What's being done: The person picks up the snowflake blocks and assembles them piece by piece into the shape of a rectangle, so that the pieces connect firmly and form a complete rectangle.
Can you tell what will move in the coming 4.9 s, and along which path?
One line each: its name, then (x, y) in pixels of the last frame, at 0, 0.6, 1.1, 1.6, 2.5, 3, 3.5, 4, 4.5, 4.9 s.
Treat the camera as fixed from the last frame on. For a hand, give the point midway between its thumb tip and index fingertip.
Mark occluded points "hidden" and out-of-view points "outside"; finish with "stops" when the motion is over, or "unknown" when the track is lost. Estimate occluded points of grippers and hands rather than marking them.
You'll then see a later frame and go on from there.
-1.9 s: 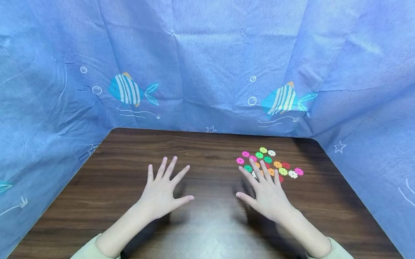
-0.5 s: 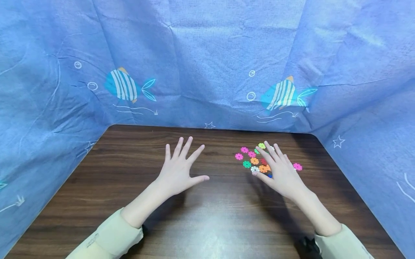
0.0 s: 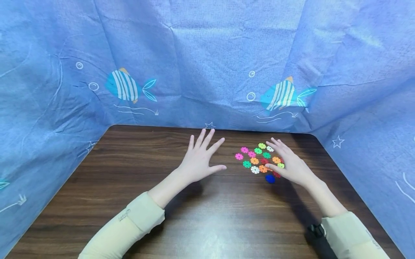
pink snowflake block: (239, 156) (239, 156) (239, 156) (239, 159) (235, 161) (226, 156) (217, 157) (212, 152) (208, 154) (208, 157)
orange snowflake block: (263, 168) (263, 168) (263, 168) (263, 168) (263, 168) (263, 165) (258, 155) (245, 148) (231, 150) (221, 156)
left hand: (224, 153) (242, 160) (242, 159) (241, 162) (237, 164) (228, 159) (219, 155) (213, 150) (209, 151) (208, 154)
right hand: (268, 155) (271, 160) (266, 167) (264, 169) (266, 169) (267, 166) (261, 156) (248, 151) (233, 153) (222, 158)

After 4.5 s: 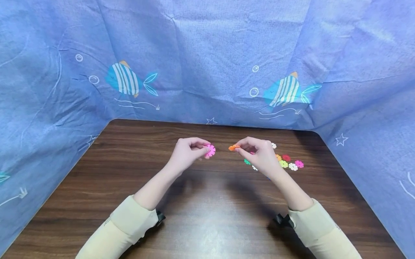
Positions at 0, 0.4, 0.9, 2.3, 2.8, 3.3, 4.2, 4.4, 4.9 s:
pink snowflake block: (210, 150) (210, 154) (209, 158) (207, 167) (200, 162) (194, 162) (192, 160) (193, 161) (196, 159)
orange snowflake block: (233, 147) (223, 153) (219, 158) (217, 167) (209, 162) (203, 159) stops
left hand: (210, 147) (210, 151) (210, 155) (208, 164) (202, 159) (196, 159) (195, 159) (196, 158) (198, 156)
right hand: (235, 150) (225, 155) (220, 160) (222, 166) (245, 162) (262, 167) (258, 167) stops

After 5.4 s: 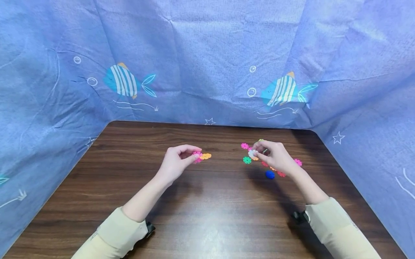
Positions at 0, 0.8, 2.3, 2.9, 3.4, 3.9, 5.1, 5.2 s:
pink snowflake block: (197, 157) (204, 156) (210, 165) (208, 166) (201, 163) (195, 163) stops
orange snowflake block: (206, 156) (213, 156) (217, 164) (216, 166) (208, 164) (202, 163) stops
white snowflake block: (253, 154) (235, 152) (225, 164) (224, 166) (218, 163) (211, 161) stops
left hand: (200, 154) (207, 153) (213, 163) (212, 164) (205, 161) (198, 160) stops
right hand: (254, 153) (238, 152) (226, 164) (224, 165) (235, 164) (257, 163) (269, 175) (269, 175)

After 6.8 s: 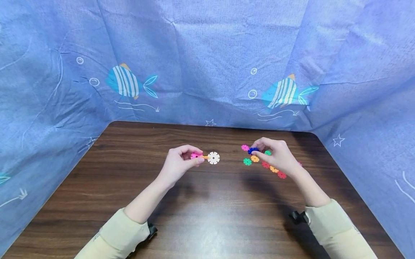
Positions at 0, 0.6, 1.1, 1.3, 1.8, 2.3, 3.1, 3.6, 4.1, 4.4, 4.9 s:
pink snowflake block: (196, 156) (197, 156) (201, 157) (200, 158) (199, 162) (200, 162) (197, 165) (193, 164) stops
orange snowflake block: (205, 157) (208, 155) (212, 156) (211, 157) (210, 161) (210, 161) (204, 163) (199, 162) (196, 162) stops
white snowflake block: (213, 158) (217, 155) (220, 156) (219, 158) (218, 162) (220, 162) (214, 163) (208, 162) (205, 162) stops
blue snowflake block: (254, 151) (238, 152) (230, 155) (229, 156) (227, 160) (227, 160) (223, 161) (217, 161) (214, 160) stops
left hand: (203, 157) (207, 156) (211, 157) (212, 158) (215, 162) (217, 163) (215, 164) (211, 163) stops
right hand: (254, 152) (238, 153) (231, 156) (229, 158) (227, 162) (227, 162) (240, 162) (260, 160) (274, 164) (275, 166) (275, 169)

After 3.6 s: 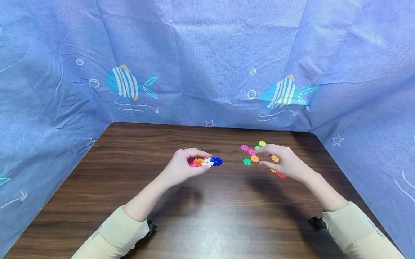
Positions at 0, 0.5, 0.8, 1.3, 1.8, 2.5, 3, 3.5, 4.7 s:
blue snowflake block: (217, 161) (213, 160) (214, 162) (213, 163) (215, 164) (212, 158) (213, 156) (215, 153) (219, 156)
orange snowflake block: (274, 170) (274, 170) (274, 170) (274, 168) (274, 167) (272, 160) (263, 150) (250, 144) (226, 152)
right hand: (260, 160) (274, 164) (275, 166) (275, 169) (276, 169) (274, 161) (264, 149) (251, 144) (229, 152)

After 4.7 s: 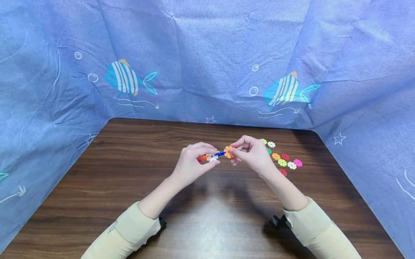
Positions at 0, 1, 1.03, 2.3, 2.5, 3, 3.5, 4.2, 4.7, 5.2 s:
orange snowflake block: (204, 158) hidden hidden hidden (188, 159) (183, 159) hidden hidden hidden hidden
white snowflake block: (212, 158) (212, 162) (212, 162) (197, 156) (194, 155) (190, 155) (188, 156) (192, 155) (193, 154) (197, 153)
blue snowflake block: (220, 154) (219, 155) (219, 155) (206, 156) (203, 155) (199, 155) (197, 155) (199, 153) (201, 153) (205, 153)
orange snowflake block: (229, 151) (225, 154) (225, 155) (215, 154) (211, 153) (207, 155) (205, 155) (206, 152) (209, 152) (212, 153)
red snowflake block: (283, 172) (283, 172) (283, 172) (283, 172) (283, 172) (283, 172) (282, 172) (282, 170) (277, 161) (267, 149)
left hand: (220, 158) (219, 157) (219, 158) (208, 158) (205, 156) (200, 157) (198, 157) (201, 156) (204, 155) (207, 155)
right hand: (230, 149) (226, 153) (226, 154) (249, 156) (258, 159) (278, 166) (282, 174) (281, 172) (278, 163) (266, 151)

